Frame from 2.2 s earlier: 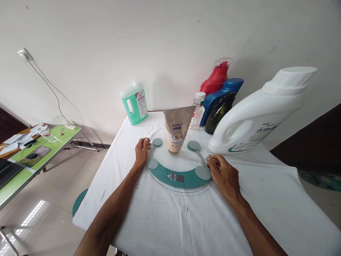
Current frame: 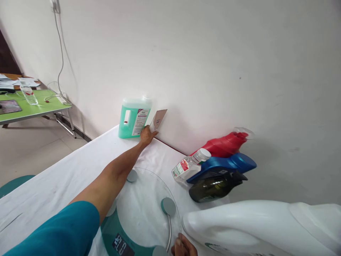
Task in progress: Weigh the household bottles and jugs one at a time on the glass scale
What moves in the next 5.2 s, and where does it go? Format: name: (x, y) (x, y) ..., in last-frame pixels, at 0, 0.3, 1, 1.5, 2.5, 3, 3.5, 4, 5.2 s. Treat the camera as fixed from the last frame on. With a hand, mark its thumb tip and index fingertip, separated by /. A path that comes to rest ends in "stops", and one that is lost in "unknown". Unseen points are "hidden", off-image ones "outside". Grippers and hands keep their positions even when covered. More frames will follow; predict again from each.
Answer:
small clear bottle with white cap: (188, 167) (188, 167) (187, 164) (160, 178) (148, 186) stops
left hand: (157, 133)/(152, 129) (159, 138)/(151, 127) (191, 176)/(184, 163) (163, 202)/(155, 181) (116, 162)/(119, 167) (119, 163)/(120, 170) stops

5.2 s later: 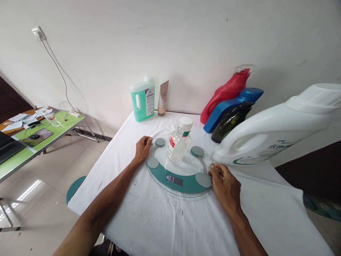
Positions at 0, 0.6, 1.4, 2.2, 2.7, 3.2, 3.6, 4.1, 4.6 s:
small clear bottle with white cap: (179, 142) (179, 142) (179, 142) (177, 133) (155, 106) stops
red detergent jug: (226, 92) (226, 92) (226, 92) (226, 92) (226, 92) (226, 92) (226, 92) (231, 90) (209, 97)
left hand: (151, 138)/(152, 142) (151, 138)/(152, 142) (155, 137)/(151, 132) (186, 144)/(174, 134) (161, 112)/(154, 108) (159, 113)/(152, 109) (183, 105)/(177, 99) (235, 94)/(218, 102) (218, 90)/(205, 98)

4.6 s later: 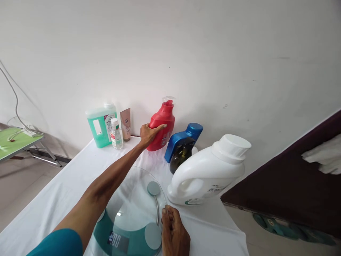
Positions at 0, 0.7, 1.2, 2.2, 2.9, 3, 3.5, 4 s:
red detergent jug: (160, 129) (119, 179) (120, 179) (133, 167) stops
left hand: (166, 124)/(157, 130) (114, 185)/(104, 184) (102, 177)/(98, 185) (94, 172)/(91, 183) (95, 174)/(92, 184) stops
right hand: (166, 208)/(163, 209) (159, 210)/(161, 210) stops

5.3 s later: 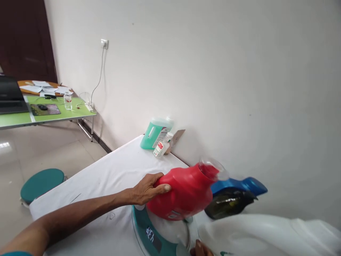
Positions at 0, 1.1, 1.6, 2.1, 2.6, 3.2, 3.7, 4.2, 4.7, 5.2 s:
red detergent jug: (181, 192) (157, 144) (149, 141) stops
blue motor oil bottle: (237, 186) (237, 186) (237, 186) (237, 186) (237, 186) (234, 185) (219, 179) (194, 169) (178, 191) (180, 192)
left hand: (173, 186)/(161, 190) (157, 143)/(145, 146) (152, 137)/(140, 141) (149, 131)/(140, 130) (232, 180)/(219, 175) (233, 194)/(227, 184) (227, 181)/(218, 174) (203, 173)/(194, 163) (183, 201)/(177, 184) (158, 175)/(160, 174)

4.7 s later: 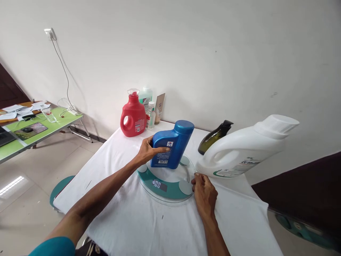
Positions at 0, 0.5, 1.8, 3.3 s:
left hand: (171, 150)/(166, 141) (146, 140)/(151, 140) (140, 141)/(143, 148) (139, 141)/(143, 147)

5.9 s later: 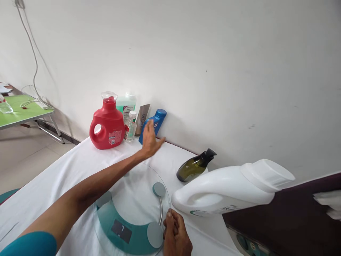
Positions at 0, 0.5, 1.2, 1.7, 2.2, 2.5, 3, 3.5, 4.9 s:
dark green pump bottle: (193, 167) (194, 166) (149, 161) (140, 178) (142, 175) stops
left hand: (166, 138)/(157, 121) (199, 176)/(198, 166) (154, 173)/(151, 160) (143, 200)/(141, 180) (111, 159)/(114, 162) (112, 159)/(115, 164) (112, 159)/(114, 163) (113, 160)/(114, 163) (108, 164)/(113, 165)
right hand: (171, 210)/(167, 212) (171, 212)/(166, 212) (169, 211)/(164, 214) (166, 214)/(163, 217) (165, 212)/(163, 212) (165, 209)/(164, 211) (164, 210)/(163, 210) stops

